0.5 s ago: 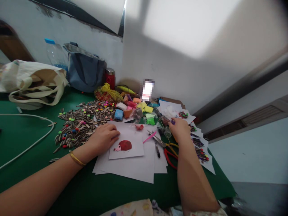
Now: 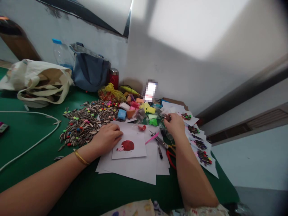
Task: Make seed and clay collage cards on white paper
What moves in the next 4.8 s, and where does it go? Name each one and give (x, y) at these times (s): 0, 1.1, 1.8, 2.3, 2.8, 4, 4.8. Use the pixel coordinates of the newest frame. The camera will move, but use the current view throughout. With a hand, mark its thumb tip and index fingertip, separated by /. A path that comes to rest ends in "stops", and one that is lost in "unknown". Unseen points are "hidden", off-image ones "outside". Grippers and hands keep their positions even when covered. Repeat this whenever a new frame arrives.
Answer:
small plastic bag of dark brown clay: (167, 118) (134, 139) (134, 142) (135, 143) (136, 143) (136, 138) (156, 129)
left hand: (121, 136)/(122, 137) (127, 139)/(126, 136) (128, 142)/(130, 141) (127, 141)/(128, 140) (130, 145)/(131, 145) (128, 137)/(127, 133) (127, 136)/(129, 134)
right hand: (166, 120)/(166, 118) (134, 143)/(131, 136) (135, 145)/(132, 141) (135, 146)/(132, 141) (135, 147)/(133, 143) (133, 141)/(135, 136) (160, 130)/(160, 120)

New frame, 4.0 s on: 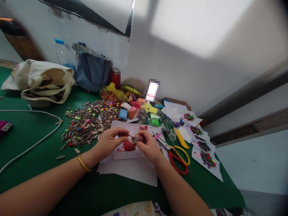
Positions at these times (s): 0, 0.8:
small plastic bag of dark brown clay: (138, 139) (157, 129)
right hand: (135, 142)/(136, 136) (162, 130)/(162, 120)

